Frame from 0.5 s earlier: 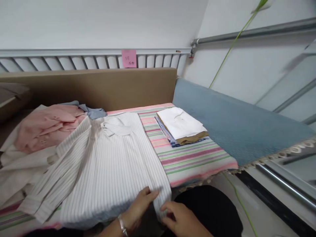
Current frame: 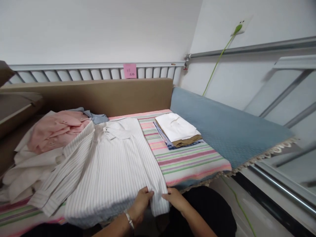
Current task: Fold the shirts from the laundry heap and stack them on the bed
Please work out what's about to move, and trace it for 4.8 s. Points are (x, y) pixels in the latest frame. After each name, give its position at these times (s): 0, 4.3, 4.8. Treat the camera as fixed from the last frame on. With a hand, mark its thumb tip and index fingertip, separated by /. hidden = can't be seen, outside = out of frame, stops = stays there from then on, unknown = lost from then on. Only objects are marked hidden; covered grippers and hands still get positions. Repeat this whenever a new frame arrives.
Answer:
white pinstriped shirt: (118, 170) (123, 148) (121, 149)
left hand: (158, 191)/(159, 192) (138, 124)/(137, 122) (137, 123)/(137, 121)

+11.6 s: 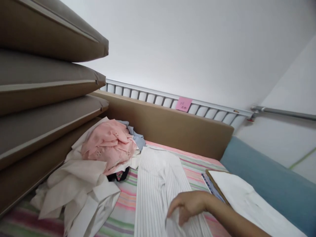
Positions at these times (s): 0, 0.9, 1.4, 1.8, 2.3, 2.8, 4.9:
white pinstriped shirt: (162, 194) (164, 179) (160, 193) (165, 211) (165, 211) (165, 201) (163, 202)
right hand: (178, 207)/(169, 203) (141, 147)/(142, 147) (177, 214)/(174, 206) outside (207, 183)/(205, 184) (209, 143)/(209, 143) unknown

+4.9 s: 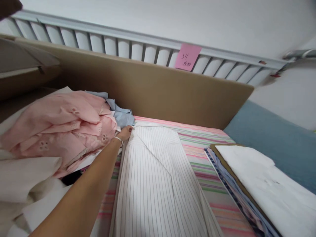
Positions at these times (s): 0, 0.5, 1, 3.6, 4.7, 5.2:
white pinstriped shirt: (156, 184) (161, 209) outside (165, 226) outside (166, 230)
left hand: (135, 130)/(134, 130) (130, 176)/(134, 162) unknown

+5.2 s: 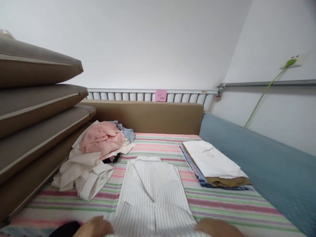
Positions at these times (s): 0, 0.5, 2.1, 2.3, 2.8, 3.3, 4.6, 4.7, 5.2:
white pinstriped shirt: (152, 178) (152, 177) (153, 186) (152, 187) (155, 186) (156, 185) (152, 185) stops

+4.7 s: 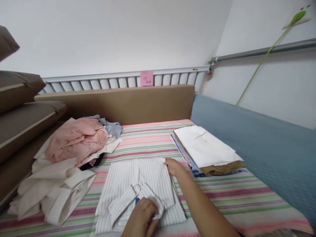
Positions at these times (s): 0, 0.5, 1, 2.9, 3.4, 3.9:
white pinstriped shirt: (139, 191) (140, 191) (141, 191) (169, 200) (222, 132) (206, 144)
right hand: (159, 157)/(160, 158) (164, 158)/(166, 153) (163, 157)/(163, 151) (213, 199)/(195, 189) (247, 150)/(248, 147) (212, 156)/(213, 154)

